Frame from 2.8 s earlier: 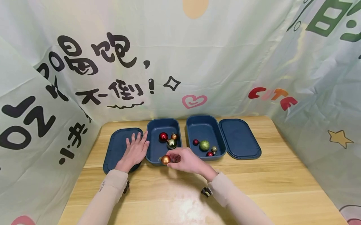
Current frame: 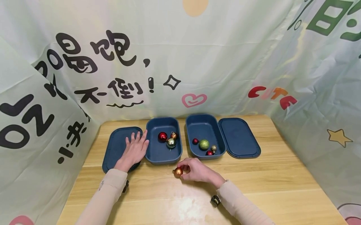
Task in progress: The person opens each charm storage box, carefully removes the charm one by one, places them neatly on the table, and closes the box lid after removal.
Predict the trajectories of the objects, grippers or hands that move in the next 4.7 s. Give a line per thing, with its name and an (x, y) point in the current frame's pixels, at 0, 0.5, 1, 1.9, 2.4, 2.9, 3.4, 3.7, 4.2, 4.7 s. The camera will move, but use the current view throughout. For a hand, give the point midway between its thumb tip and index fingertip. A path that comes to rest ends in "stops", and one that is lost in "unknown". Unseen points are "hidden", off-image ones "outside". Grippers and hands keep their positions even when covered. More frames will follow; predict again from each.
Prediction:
right hand: (182, 174) (182, 174) (183, 173) (173, 155) (170, 145) (167, 139) (164, 135) stops

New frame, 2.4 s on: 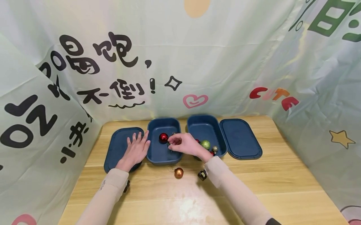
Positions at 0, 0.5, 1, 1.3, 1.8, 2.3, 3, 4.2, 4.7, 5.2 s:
large shiny red ball ornament: (163, 137) (163, 137) (163, 137) (163, 137) (163, 137) (164, 137) (163, 135) (177, 144) (182, 152) (189, 161)
right hand: (171, 146) (168, 140) (166, 135) (165, 135) (165, 136) (165, 137) (165, 136) (180, 145) (185, 153) (192, 163)

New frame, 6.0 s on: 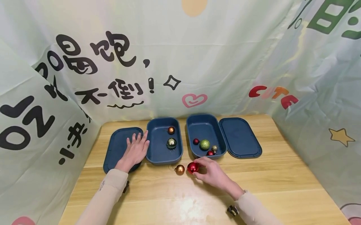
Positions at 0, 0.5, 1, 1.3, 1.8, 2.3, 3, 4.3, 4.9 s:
right hand: (196, 169) (198, 170) (198, 170) (198, 170) (199, 169) (200, 166) (188, 149) (174, 140) (172, 143)

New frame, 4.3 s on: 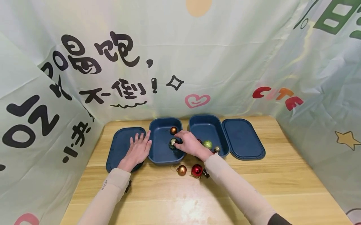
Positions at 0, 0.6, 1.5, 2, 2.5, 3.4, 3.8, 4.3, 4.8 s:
shiny gold ball ornament: (173, 143) (172, 144) (172, 141) (177, 138) (181, 142) (192, 152) (198, 158) (206, 163) (212, 167)
right hand: (176, 141) (175, 143) (176, 141) (180, 139) (184, 143) (196, 153) (202, 159) (211, 166) (217, 169)

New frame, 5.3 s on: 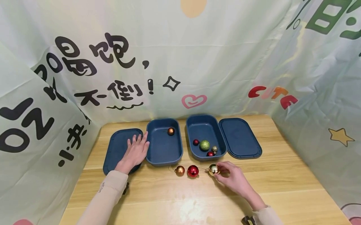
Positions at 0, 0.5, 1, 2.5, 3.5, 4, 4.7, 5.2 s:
right hand: (218, 172) (219, 171) (218, 172) (191, 148) (175, 127) (173, 126) (171, 128) (171, 130)

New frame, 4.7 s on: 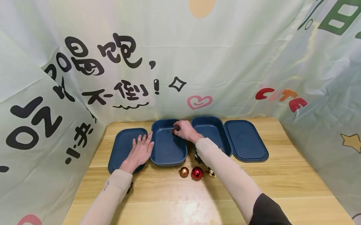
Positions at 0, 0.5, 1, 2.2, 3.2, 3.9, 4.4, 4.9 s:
small copper ball ornament: (175, 132) (175, 132) (174, 132) (170, 133) (177, 127) (189, 131) (198, 137) (207, 142)
right hand: (176, 129) (176, 131) (176, 132) (173, 134) (181, 129) (190, 132) (199, 138) (208, 143)

